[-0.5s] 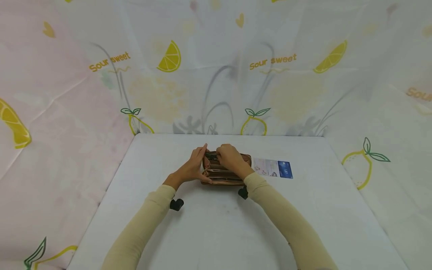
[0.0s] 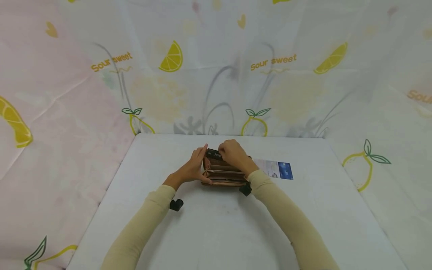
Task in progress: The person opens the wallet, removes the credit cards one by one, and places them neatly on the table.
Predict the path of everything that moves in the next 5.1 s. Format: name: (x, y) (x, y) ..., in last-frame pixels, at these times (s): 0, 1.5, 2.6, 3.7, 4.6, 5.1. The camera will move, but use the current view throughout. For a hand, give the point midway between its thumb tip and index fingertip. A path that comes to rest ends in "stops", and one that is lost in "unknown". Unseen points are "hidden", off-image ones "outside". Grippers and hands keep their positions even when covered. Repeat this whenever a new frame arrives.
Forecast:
black VIP card with white print: (215, 154) (287, 155) (300, 172) stops
right hand: (215, 152) (291, 155) (302, 175) (255, 159) (231, 179) (234, 175)

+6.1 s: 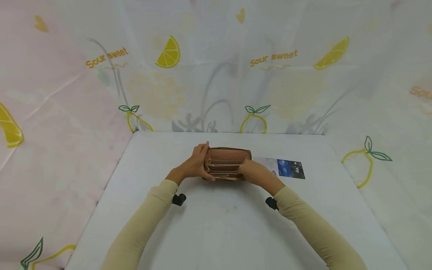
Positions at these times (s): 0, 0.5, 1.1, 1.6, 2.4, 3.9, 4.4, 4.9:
plain black card: hidden hidden hidden (241, 164) (296, 156) (310, 172) stops
right hand: (239, 175) (238, 170) (239, 172) (241, 163) (298, 154) (314, 173) (281, 157) (233, 172)

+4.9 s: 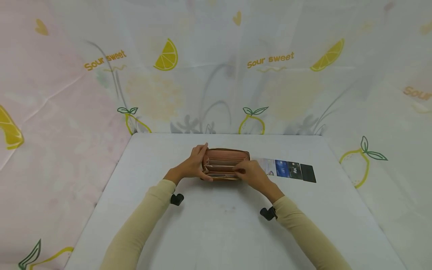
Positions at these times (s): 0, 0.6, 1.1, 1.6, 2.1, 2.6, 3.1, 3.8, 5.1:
teal card with black stripe: hidden hidden hidden hidden hidden (238, 167) (260, 167) (261, 186) (256, 187)
right hand: (231, 172) (233, 177) (233, 175) (232, 174) (235, 179) (241, 167) (263, 168) (263, 188) (222, 167)

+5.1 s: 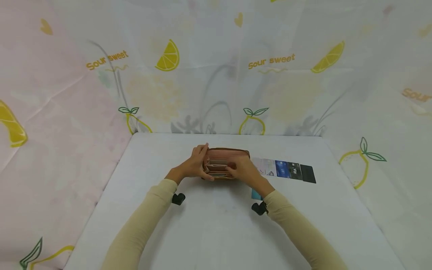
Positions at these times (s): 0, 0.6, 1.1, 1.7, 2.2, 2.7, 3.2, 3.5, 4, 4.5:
plain black card: hidden hidden hidden hidden (213, 166) (223, 162) (261, 167) (272, 179) (275, 190) (272, 191)
right hand: (223, 168) (213, 177) (215, 175) (210, 176) (212, 170) (223, 161) (261, 167) (273, 178) (277, 191) (273, 194)

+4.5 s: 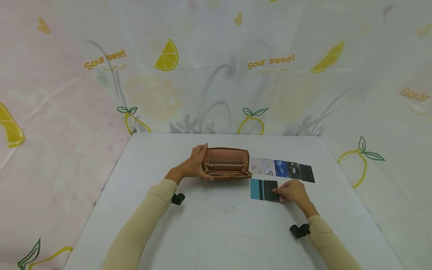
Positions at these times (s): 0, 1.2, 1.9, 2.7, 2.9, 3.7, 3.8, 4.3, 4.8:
plain black card: hidden hidden hidden (210, 172) (211, 172) (236, 163) (245, 162) (278, 174) hidden
right hand: (273, 193) (215, 174) (212, 176) (211, 172) (211, 173) (237, 163) (245, 163) (280, 175) unknown

